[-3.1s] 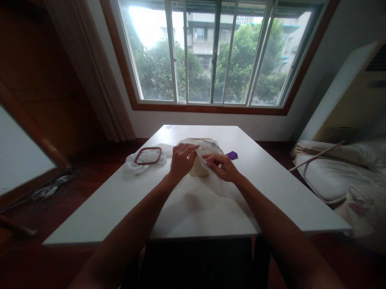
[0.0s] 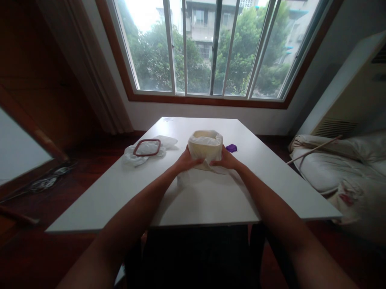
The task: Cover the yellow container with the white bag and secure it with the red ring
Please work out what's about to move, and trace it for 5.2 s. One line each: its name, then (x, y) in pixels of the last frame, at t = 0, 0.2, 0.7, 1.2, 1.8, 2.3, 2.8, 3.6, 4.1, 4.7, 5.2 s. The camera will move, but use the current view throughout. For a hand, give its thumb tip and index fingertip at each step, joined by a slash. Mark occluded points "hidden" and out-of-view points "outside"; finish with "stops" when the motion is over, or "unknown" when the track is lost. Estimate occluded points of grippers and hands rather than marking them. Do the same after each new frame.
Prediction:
white plastic bag: (206, 152) (207, 150) (207, 149) (207, 151) (207, 150) (206, 156) (203, 158) (201, 159) stops
red square ring: (147, 148) (147, 148) (147, 148) (147, 148) (147, 148) (147, 148) (147, 148) (147, 148) (147, 147) (201, 127) (205, 136)
left hand: (203, 161)/(195, 141) (201, 161)/(194, 141) (198, 151)/(199, 146) (194, 161)/(196, 162) (201, 156)/(192, 140) unknown
right hand: (210, 164)/(214, 140) (215, 162)/(219, 137) (218, 148)/(222, 136) (221, 159)/(219, 150) (220, 145)/(216, 137) (215, 159)/(209, 150) (213, 168)/(209, 153) (212, 163)/(213, 150) (222, 149)/(220, 139) (219, 144)/(225, 128) (218, 144)/(220, 131)

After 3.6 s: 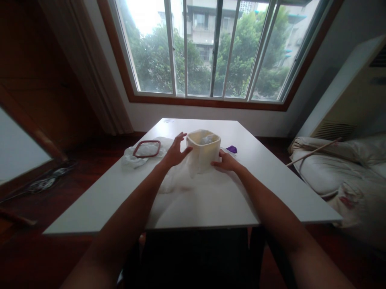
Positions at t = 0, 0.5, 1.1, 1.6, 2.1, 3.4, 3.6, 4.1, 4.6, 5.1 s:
white plastic bag: (200, 161) (199, 162) (199, 162) (199, 162) (199, 162) (201, 164) (201, 164) (202, 165) (203, 170) (205, 175)
red square ring: (147, 149) (147, 149) (201, 129) (204, 138) (203, 136) (205, 137) (205, 137) (218, 134) (209, 136) (208, 137)
left hand: (188, 147)/(185, 135) (161, 153)/(156, 155) (188, 141)/(190, 139) (190, 142)/(194, 139) (192, 144)/(192, 133) (200, 151)/(194, 137) (200, 151)/(194, 137) (192, 147)/(193, 140) (205, 150)/(199, 144) (199, 146)/(197, 135)
right hand: (212, 164)/(213, 152) (222, 151)/(219, 141) (218, 146)/(224, 130) (218, 146)/(220, 133) (214, 147)/(216, 136) (220, 144)/(219, 137) (221, 144)/(218, 138) (228, 141)/(226, 139) (220, 145)/(218, 142) (218, 146)/(215, 144)

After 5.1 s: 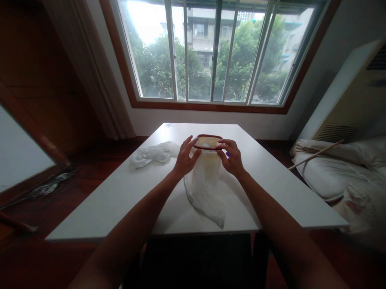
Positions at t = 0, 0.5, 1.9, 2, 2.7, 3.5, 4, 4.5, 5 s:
small yellow container: (209, 161) (209, 161) (209, 161) (209, 161) (207, 161) (208, 163) (210, 159) (147, 132) (146, 144)
white plastic bag: (205, 179) (205, 179) (205, 179) (205, 179) (208, 181) (209, 182) (217, 176) (167, 142) (165, 149)
red square ring: (209, 142) (208, 142) (206, 145) (206, 145) (207, 147) (208, 149) (210, 147) (146, 121) (145, 133)
left hand: (200, 150)/(199, 140) (200, 151)/(199, 149) (194, 147)/(196, 143) (192, 146)/(196, 143) (197, 150)/(196, 149) (197, 151)/(197, 148) (209, 172)/(195, 146) (156, 140)/(122, 133) (160, 151)/(131, 145)
right hand: (219, 151)/(216, 149) (216, 154)/(216, 147) (224, 145)/(217, 142) (223, 146)/(216, 142) (222, 148)/(217, 146) (223, 147)/(216, 144) (229, 145)/(216, 148) (221, 151)/(214, 150) (224, 155)/(225, 156)

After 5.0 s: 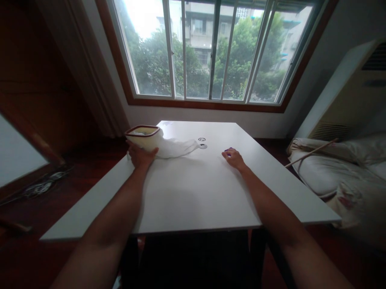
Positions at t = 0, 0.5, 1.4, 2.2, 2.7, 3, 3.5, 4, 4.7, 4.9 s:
small yellow container: (144, 141) (148, 139) (149, 139) (149, 139) (149, 139) (149, 139) (148, 138) (146, 138) (197, 139) (202, 143)
white plastic bag: (163, 147) (165, 145) (163, 145) (163, 145) (163, 145) (163, 145) (165, 146) (164, 146) (182, 136) (189, 143)
red square ring: (143, 131) (148, 129) (148, 129) (148, 129) (148, 129) (148, 129) (148, 130) (146, 131) (200, 139) (204, 143)
small purple cloth: (230, 152) (228, 151) (180, 161) (143, 162) stops
left hand: (158, 149)/(128, 142) (157, 145)/(130, 136) (180, 162)/(179, 160) (199, 165)/(195, 167) (198, 167)/(195, 168) (183, 150)/(182, 143) (156, 141)/(152, 132) (156, 140)/(154, 137) (200, 156)/(198, 156) (204, 159)/(202, 158)
right hand: (223, 153)/(223, 154) (224, 156)/(226, 156) (203, 166)/(202, 167) (211, 163)/(215, 165) (211, 163)/(215, 165) (212, 164)/(215, 165) (212, 164)/(215, 166) (212, 164)/(214, 165) (220, 147)/(217, 154) (219, 147)/(218, 152)

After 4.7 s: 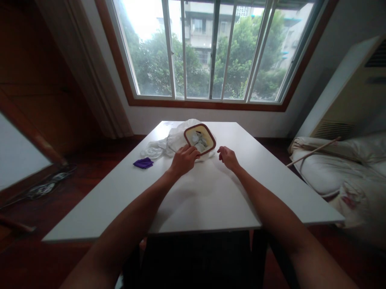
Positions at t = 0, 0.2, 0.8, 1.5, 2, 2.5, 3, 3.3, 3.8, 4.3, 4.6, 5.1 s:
small yellow container: (197, 140) (202, 143) (205, 148) (204, 150) (203, 151) (205, 149) (206, 150) (206, 150) (202, 146) (204, 147) (207, 148) (207, 149)
white plastic bag: (182, 136) (188, 143) (198, 148) (196, 148) (196, 150) (197, 150) (200, 150) (200, 150) (198, 149) (199, 150) (203, 151) (203, 152)
red square ring: (200, 139) (204, 143) (209, 147) (208, 149) (209, 150) (209, 146) (212, 146) (212, 146) (207, 139) (209, 141) (215, 138) (241, 135)
left hand: (200, 156)/(198, 156) (204, 159)/(202, 159) (208, 164)/(200, 141) (206, 169)/(192, 139) (204, 168)/(192, 139) (206, 167)/(192, 140) (205, 169)/(196, 141) (204, 166)/(196, 141) (203, 164)/(191, 138) stops
right hand: (220, 147)/(218, 154) (220, 147)/(218, 152) (218, 148)/(221, 154) (218, 150)/(221, 156) (218, 149)/(219, 156) (219, 148)/(219, 154) (221, 148)/(221, 155) (222, 147)/(220, 155) (216, 150)/(213, 150) (215, 152)/(213, 153) (225, 146)/(222, 147) (247, 139)/(244, 141)

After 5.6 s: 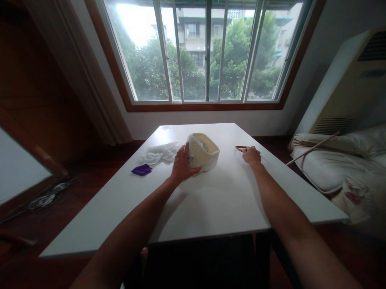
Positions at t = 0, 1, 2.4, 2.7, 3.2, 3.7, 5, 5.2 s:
white plastic bag: (198, 155) (201, 155) (205, 146) (197, 145) (204, 147) (204, 148) (204, 156) (204, 155)
red square ring: (246, 149) (251, 155) stops
left hand: (201, 168)/(187, 143) (200, 168)/(182, 146) (166, 143)/(174, 146) (190, 154)/(186, 144) (199, 164)/(199, 161) (194, 164)/(193, 164) (201, 161)/(200, 161) (200, 162)/(199, 162)
right hand: (243, 151)/(245, 152) (219, 159)/(218, 159) unknown

